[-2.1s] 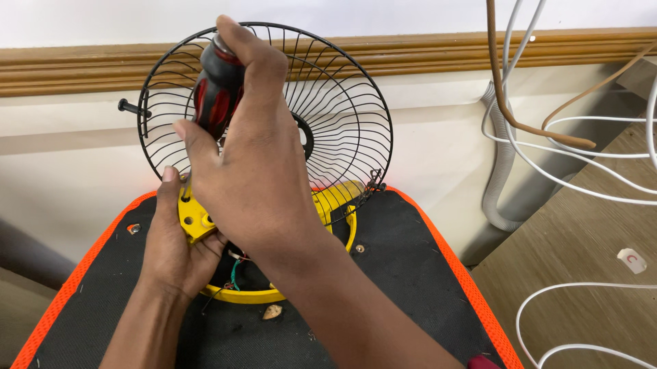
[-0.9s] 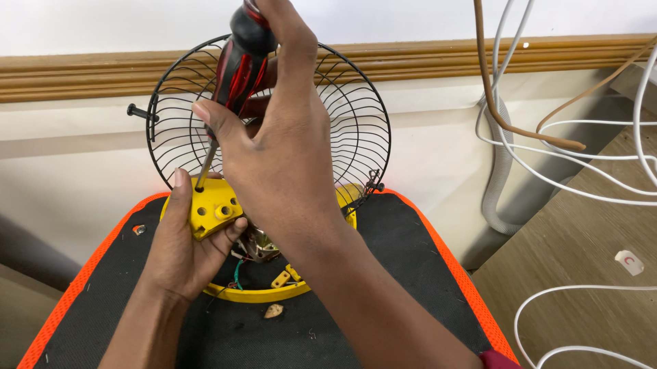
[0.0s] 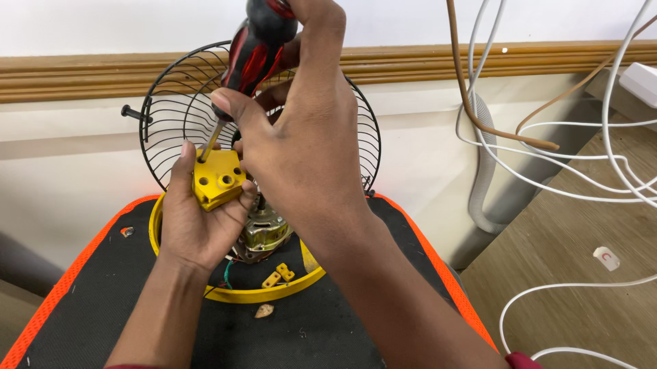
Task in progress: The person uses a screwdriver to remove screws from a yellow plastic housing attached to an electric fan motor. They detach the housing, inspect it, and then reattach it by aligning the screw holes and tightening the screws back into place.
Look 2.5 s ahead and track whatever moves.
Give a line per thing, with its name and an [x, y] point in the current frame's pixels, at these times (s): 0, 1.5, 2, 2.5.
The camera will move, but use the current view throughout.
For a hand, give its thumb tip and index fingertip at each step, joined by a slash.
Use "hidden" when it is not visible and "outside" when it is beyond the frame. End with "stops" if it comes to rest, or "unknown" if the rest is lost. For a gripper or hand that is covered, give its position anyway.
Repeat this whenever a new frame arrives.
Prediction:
red and black screwdriver: [244, 70] [172, 143] [148, 152] [124, 160]
yellow plastic housing: [218, 178] [187, 181] [170, 183] [152, 190]
left hand: [183, 141]/[229, 141] [149, 153]/[191, 151] [129, 158]/[169, 157] [100, 157]/[153, 144]
right hand: [222, 89]/[280, 5] [189, 110]/[191, 103] unknown

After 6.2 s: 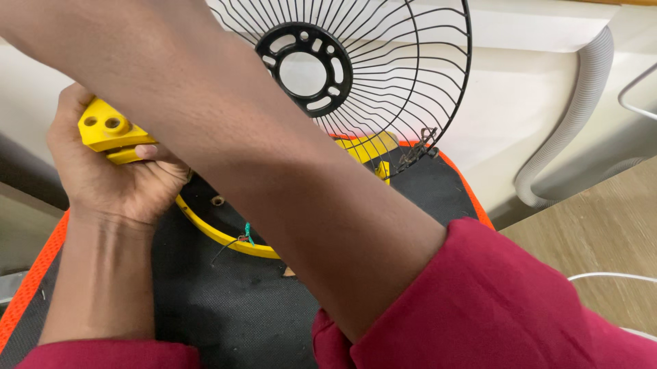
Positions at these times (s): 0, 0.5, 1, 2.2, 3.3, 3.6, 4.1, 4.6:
red and black screwdriver: hidden hidden hidden hidden [281, 17] [239, 95] [250, 108] [231, 93]
yellow plastic housing: [113, 130] [127, 130] [144, 132] [169, 135] [160, 122] [111, 142] [126, 145] [122, 142]
left hand: [89, 71]/[135, 73] [87, 75]/[144, 64] [101, 73]/[157, 65] [133, 71]/[182, 71] [127, 60]/[158, 73] [79, 80]/[99, 87] [105, 93]/[120, 98] [91, 92]/[118, 98]

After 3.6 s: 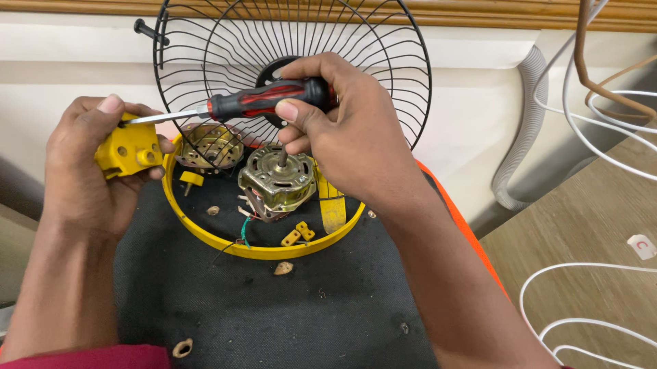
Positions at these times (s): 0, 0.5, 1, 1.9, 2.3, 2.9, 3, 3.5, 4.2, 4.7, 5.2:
red and black screwdriver: [238, 105] [246, 115] [231, 105] [219, 144] [246, 167] [241, 160] [243, 159] [251, 165] [269, 187] [271, 206] [258, 216]
yellow plastic housing: [129, 148] [140, 151] [137, 149] [116, 171] [148, 179] [146, 176] [147, 177] [149, 179] [167, 191] [165, 193] [153, 193]
left hand: [110, 97]/[121, 104] [127, 108]/[136, 114] [115, 107]/[134, 113] [109, 125]/[130, 137] [154, 135]/[167, 149] [149, 136]/[162, 149] [148, 136]/[161, 148] [150, 137]/[159, 149] [167, 151]/[177, 153] [180, 170]/[174, 162] [167, 169]/[165, 161]
right hand: [282, 99]/[283, 77] [289, 107]/[295, 86] [278, 93]/[276, 65] [260, 149]/[265, 134] [291, 180]/[292, 157] [287, 165]/[293, 152] [290, 161]/[296, 156] [298, 177]/[300, 153] [328, 173]/[323, 198] [323, 182]/[337, 186] [256, 192]/[291, 136]

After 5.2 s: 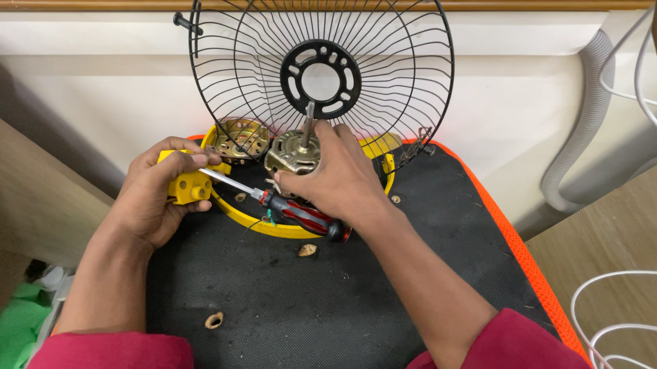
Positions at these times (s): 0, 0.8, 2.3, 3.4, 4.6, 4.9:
red and black screwdriver: [279, 204] [279, 204] [268, 206] [324, 181] [293, 191] [294, 194]
yellow plastic housing: [187, 179] [193, 179] [193, 172] [174, 165] [193, 178] [195, 177]
metal fan motor with shaft: [296, 160] [316, 155] [323, 154] stops
left hand: [200, 157]/[198, 150] [204, 154]/[206, 148] [188, 140]/[197, 140] [155, 124]/[179, 136] [190, 136]/[207, 152] [202, 139]/[213, 146]
right hand: [279, 180]/[316, 127] [326, 145]/[361, 136] [300, 256]/[304, 218] [373, 198]/[370, 168] [334, 198]/[336, 188] [330, 185]/[341, 180]

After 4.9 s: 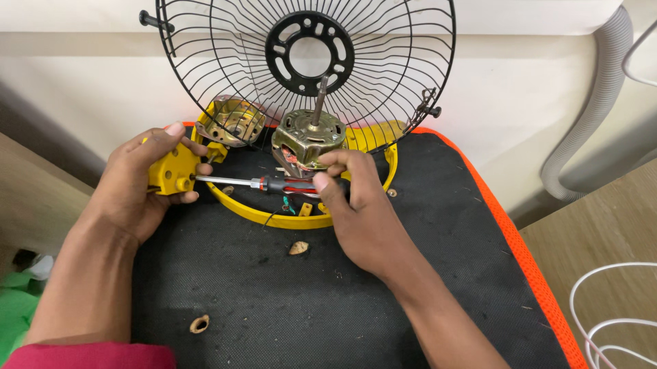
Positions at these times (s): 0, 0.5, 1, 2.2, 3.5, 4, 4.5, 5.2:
red and black screwdriver: [279, 186] [276, 169] [278, 177] [277, 175] [283, 172] [282, 170] [280, 175] [283, 169]
right hand: [316, 176]/[329, 170] [323, 159]/[326, 161] [326, 175]/[338, 181] [324, 186]/[328, 176] [322, 173]/[337, 174] [306, 185]/[315, 150] [308, 197]/[317, 160] [313, 178]/[321, 154]

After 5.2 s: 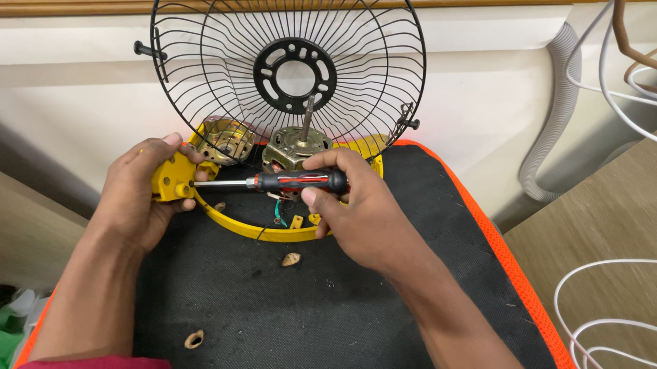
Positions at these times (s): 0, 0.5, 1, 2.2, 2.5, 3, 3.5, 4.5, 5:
right hand: [301, 189]/[307, 167] [319, 170]/[328, 184] [311, 174]/[324, 181] [314, 167]/[323, 167] [306, 183]/[312, 162] [314, 161]/[323, 174] [318, 178]/[327, 189] [314, 203]/[318, 172] [312, 195]/[321, 173]

